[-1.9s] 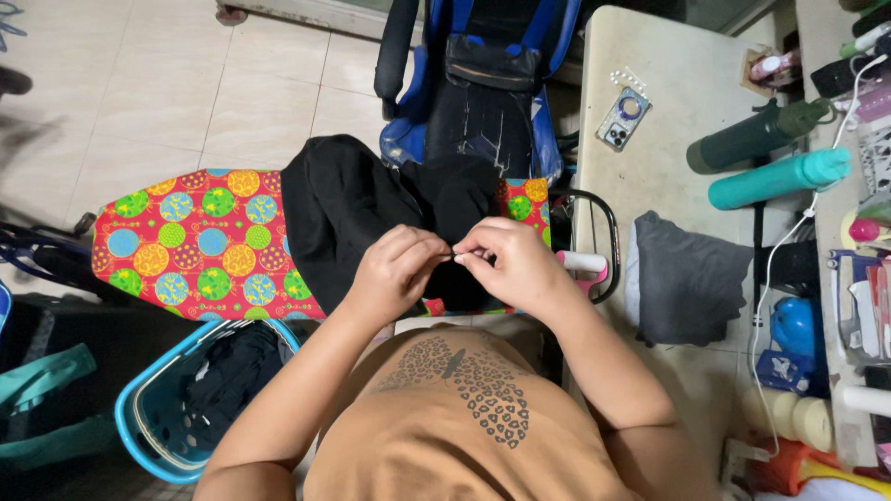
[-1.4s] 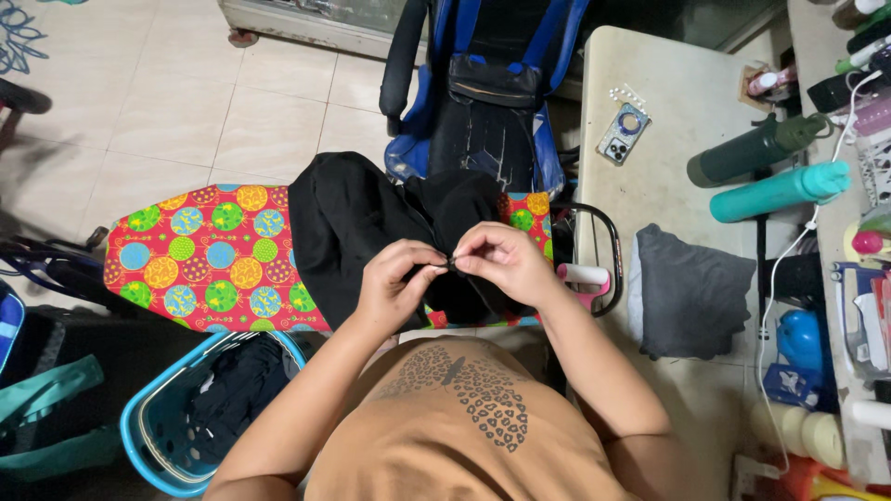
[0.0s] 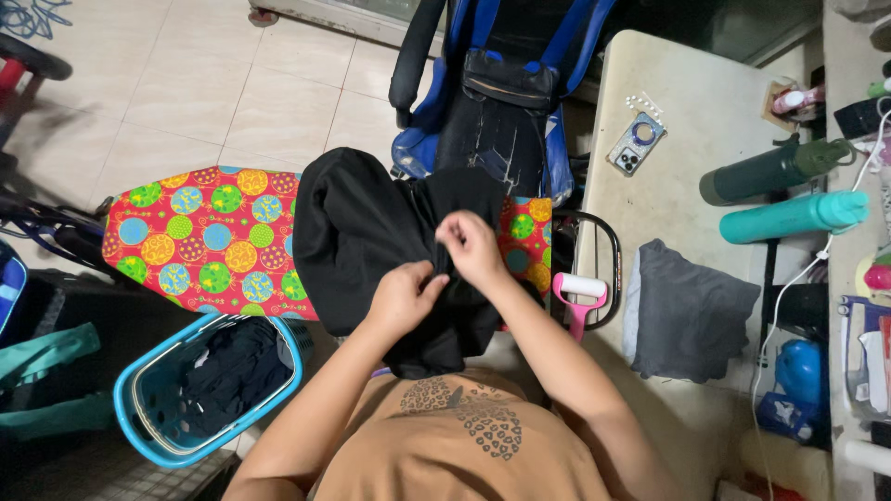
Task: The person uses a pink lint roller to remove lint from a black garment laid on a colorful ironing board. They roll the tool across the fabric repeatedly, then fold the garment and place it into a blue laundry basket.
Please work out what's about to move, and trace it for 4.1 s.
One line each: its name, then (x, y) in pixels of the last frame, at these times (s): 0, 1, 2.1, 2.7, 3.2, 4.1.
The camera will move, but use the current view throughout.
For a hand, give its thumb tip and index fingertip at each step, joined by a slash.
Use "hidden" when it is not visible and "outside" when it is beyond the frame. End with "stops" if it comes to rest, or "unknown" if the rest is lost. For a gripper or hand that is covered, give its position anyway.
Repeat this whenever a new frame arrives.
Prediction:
black zip-up hoodie: (397, 250) (406, 250) (441, 244) (438, 92) (447, 221) (436, 238)
left hand: (445, 283)/(426, 287) (442, 290)/(418, 298) (431, 200)/(440, 208) (328, 162)/(312, 139) (439, 204)/(446, 171) (444, 296)/(452, 255)
right hand: (441, 232)/(446, 231) (424, 201)/(432, 199) (422, 263)/(438, 236) (518, 191)/(530, 168) (483, 293)/(472, 284) (512, 324)/(513, 311)

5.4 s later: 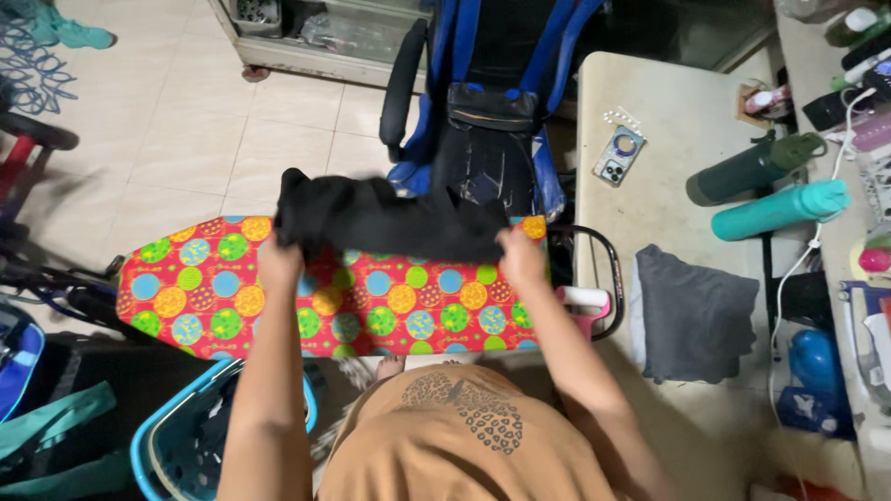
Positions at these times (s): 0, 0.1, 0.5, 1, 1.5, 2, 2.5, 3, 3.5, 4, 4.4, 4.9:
black zip-up hoodie: (390, 220) (386, 191) (373, 232) (394, 268) (392, 220) (421, 232) (447, 172) (407, 167) (375, 261) stops
left hand: (291, 246)/(281, 235) (261, 207)/(254, 201) (268, 261)/(263, 247) (304, 383)/(294, 371) (257, 185)/(268, 189) (303, 223)/(295, 219) (299, 135)/(301, 130) (232, 131)/(226, 115) (272, 322)/(259, 320) (273, 318)/(266, 309) (302, 307)/(284, 295) (296, 274)/(269, 254)
right hand: (510, 256)/(503, 240) (523, 225)/(518, 206) (535, 266)/(517, 250) (527, 331)/(508, 325) (551, 234)/(538, 235) (513, 282)/(522, 263) (602, 174)/(611, 165) (575, 184)/(577, 171) (525, 302)/(535, 288) (544, 282)/(549, 280) (540, 308)/(542, 297) (535, 284)/(563, 261)

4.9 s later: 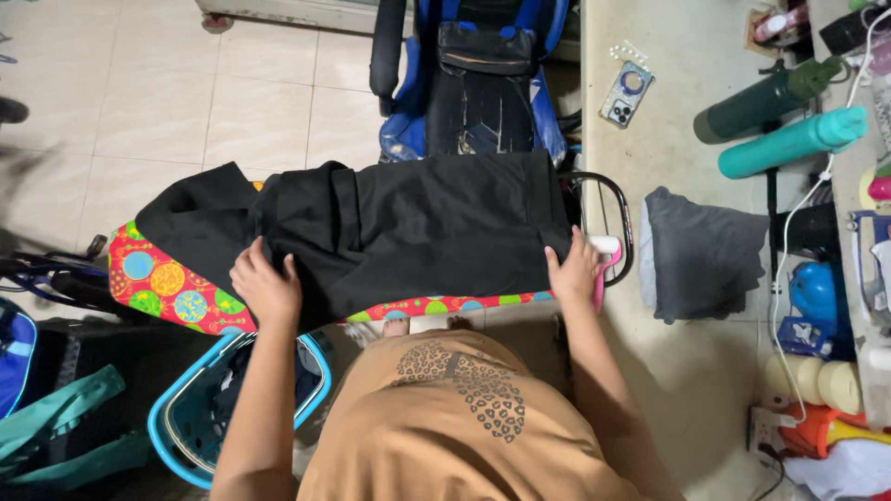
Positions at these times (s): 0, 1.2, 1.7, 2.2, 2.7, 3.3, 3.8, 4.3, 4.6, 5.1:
black zip-up hoodie: (383, 237) (372, 230) (362, 223) (354, 235) (363, 225) (365, 227) (361, 225) (356, 230) stops
left hand: (296, 258)/(266, 239) (283, 292)/(264, 275) (282, 282)/(281, 271) (276, 292)/(284, 278) (291, 293)/(298, 282) (323, 275)/(312, 273) (383, 259)/(374, 238) (380, 259)/(369, 237) (382, 270)/(373, 242) (313, 273)/(291, 249)
right hand: (545, 251)/(574, 226) (473, 256)/(468, 241) (295, 272)/(251, 262) (394, 184)/(398, 183) (506, 254)/(498, 230) (545, 263)/(551, 245) (522, 240)/(534, 237) (544, 248)/(545, 242) (543, 263)/(547, 245) (474, 249)/(480, 220)

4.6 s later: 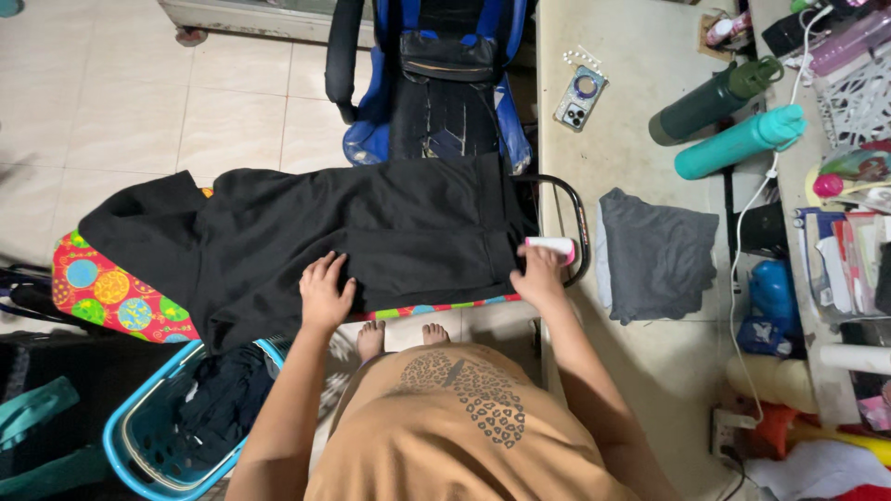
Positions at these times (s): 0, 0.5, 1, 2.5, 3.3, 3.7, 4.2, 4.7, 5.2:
black zip-up hoodie: (323, 239) (321, 238) (327, 243) (321, 245) (319, 254) (318, 265) (313, 262) (309, 259) (322, 262)
left hand: (353, 280)/(343, 253) (283, 286)/(259, 262) (243, 210)/(230, 197) (192, 218)/(195, 217) (260, 280)/(262, 267) (253, 296)/(262, 284) (260, 310)/(257, 297) (270, 298)/(271, 288) (192, 248)/(140, 263)
right hand: (517, 269)/(520, 251) (446, 257)/(451, 228) (461, 218)/(467, 205) (506, 200)/(506, 191) (266, 267)/(245, 258) (365, 211)/(372, 210) (474, 264)/(474, 253) (476, 280)/(478, 276) (494, 245)/(518, 231)

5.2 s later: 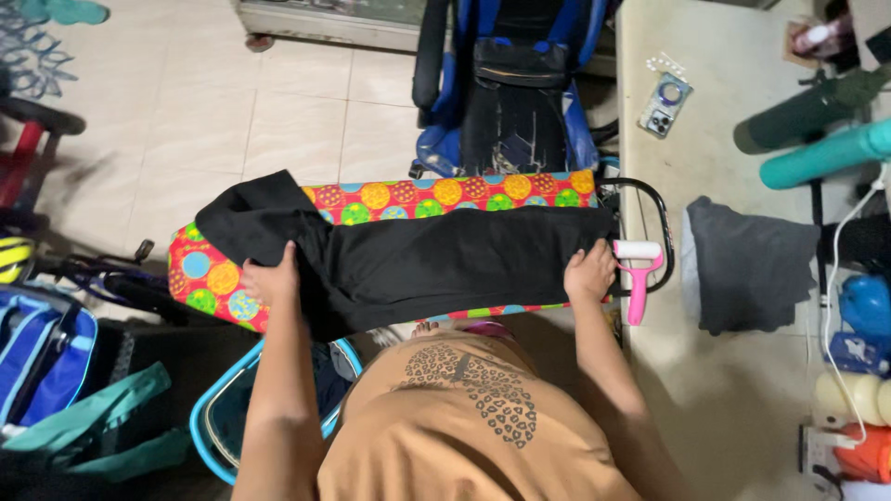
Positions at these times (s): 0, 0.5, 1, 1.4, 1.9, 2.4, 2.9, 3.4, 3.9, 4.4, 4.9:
black zip-up hoodie: (411, 262) (411, 265) (396, 272) (397, 262) (401, 255) (388, 254) (387, 255) (375, 256) (370, 263) (382, 261) (382, 261)
left hand: (292, 246)/(247, 259) (234, 261)/(251, 251) (235, 273)/(239, 271) (321, 246)/(306, 260) (320, 236)/(314, 240) (283, 210)/(281, 219) (294, 217)/(290, 221) (296, 313)/(281, 302) (286, 277)/(274, 273) (289, 312)/(268, 329) (218, 270)/(225, 278)
right hand: (578, 249)/(602, 235) (580, 248)/(605, 234) (509, 261)/(521, 224) (391, 291)/(372, 274) (394, 292)/(384, 280) (390, 293)/(373, 276) (419, 267)/(415, 233) (346, 286)/(329, 255) (330, 271)/(319, 250) (339, 309)/(320, 277) (344, 313)/(321, 282)

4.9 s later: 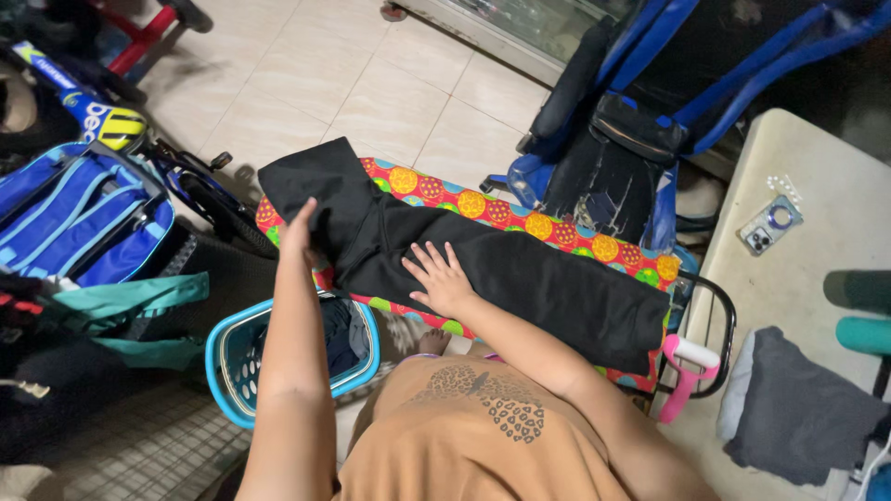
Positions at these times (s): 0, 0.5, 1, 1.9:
black zip-up hoodie: (462, 262) (516, 276) (526, 280) (598, 300)
left hand: (312, 208)/(311, 216) (435, 281)/(456, 258) (420, 277)/(412, 255) (645, 379)/(663, 330)
right hand: (412, 297)/(403, 259) (446, 275)/(445, 256) (499, 292)/(507, 265) (604, 350)/(591, 333)

